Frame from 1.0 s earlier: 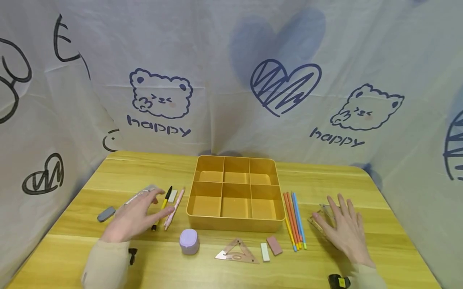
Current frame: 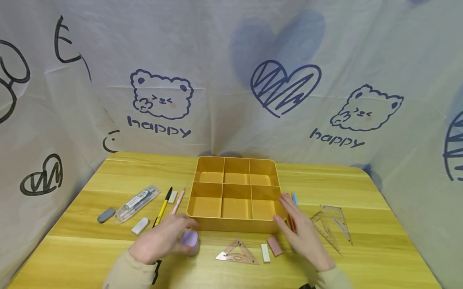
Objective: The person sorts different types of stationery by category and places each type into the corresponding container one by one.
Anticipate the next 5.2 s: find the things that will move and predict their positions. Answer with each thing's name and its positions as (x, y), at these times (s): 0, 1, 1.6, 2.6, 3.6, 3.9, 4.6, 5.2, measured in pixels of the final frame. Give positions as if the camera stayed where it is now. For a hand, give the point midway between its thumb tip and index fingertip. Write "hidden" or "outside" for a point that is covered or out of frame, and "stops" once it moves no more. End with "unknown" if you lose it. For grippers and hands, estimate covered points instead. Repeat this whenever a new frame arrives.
purple pencil sharpener: (190, 242) (191, 242) (188, 241) (201, 185) (232, 170) (235, 171) (237, 178) (236, 180)
left hand: (198, 236) (196, 239) (195, 236) (204, 177) (234, 163) (235, 168) (237, 174) (237, 176)

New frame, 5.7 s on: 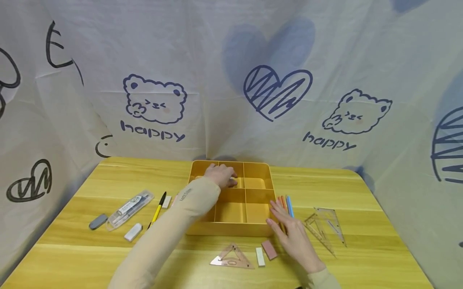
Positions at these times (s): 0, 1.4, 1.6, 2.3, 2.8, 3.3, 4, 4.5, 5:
light blue pencil: (290, 208) (290, 208) (290, 208) (290, 208) (290, 208) (284, 224) (290, 223) (292, 212) (292, 201)
left hand: (235, 178) (201, 199) stops

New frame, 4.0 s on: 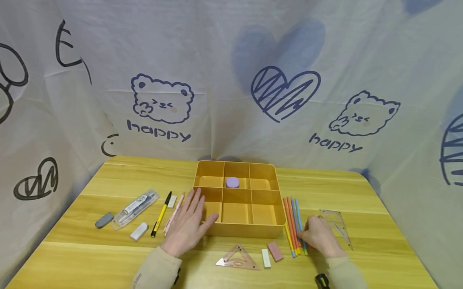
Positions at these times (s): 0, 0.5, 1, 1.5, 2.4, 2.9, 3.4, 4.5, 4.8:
light blue pencil: (301, 224) (303, 213) (302, 203) (295, 193) (286, 193) (280, 190) (274, 187) stops
right hand: (296, 230) (297, 224) (295, 213) (297, 202) (287, 195) (282, 189) (279, 189) (292, 221) (292, 222)

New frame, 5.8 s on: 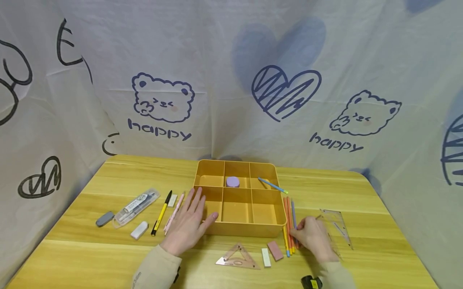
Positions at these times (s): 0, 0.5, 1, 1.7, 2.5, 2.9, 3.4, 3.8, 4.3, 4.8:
lavender pencil: (294, 222) (297, 223) (297, 222) (303, 205) (313, 191) (310, 188) (304, 191) (301, 194) (293, 196) (288, 193)
right hand: (289, 229) (289, 229) (290, 227) (295, 209) (303, 197) (303, 197) (304, 197) (303, 198) (297, 199) (291, 194)

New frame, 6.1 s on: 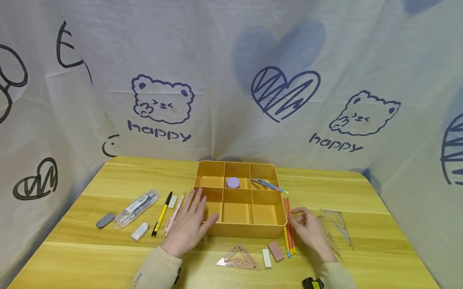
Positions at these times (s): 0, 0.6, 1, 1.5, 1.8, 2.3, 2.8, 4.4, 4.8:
orange pencil with yellow end: (291, 226) (291, 226) (291, 226) (291, 226) (291, 226) (291, 226) (291, 225) (296, 213) (299, 202)
right hand: (285, 211) (286, 219) (287, 220) (287, 220) (287, 221) (287, 221) (287, 221) (292, 213) (295, 202)

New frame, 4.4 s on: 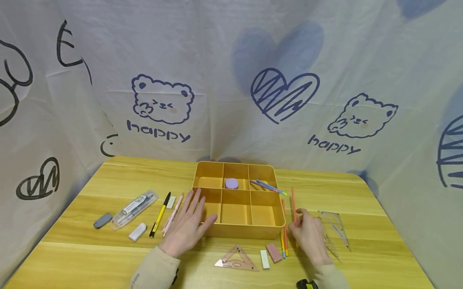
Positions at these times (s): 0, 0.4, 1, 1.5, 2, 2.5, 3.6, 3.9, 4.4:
orange pencil with yellow end: (294, 214) (298, 203) (296, 201) (284, 202) (283, 200) (278, 195) (268, 186) stops
right hand: (291, 214) (294, 203) (294, 202) (282, 203) (283, 202) (277, 194) (283, 216) (281, 221) (281, 223)

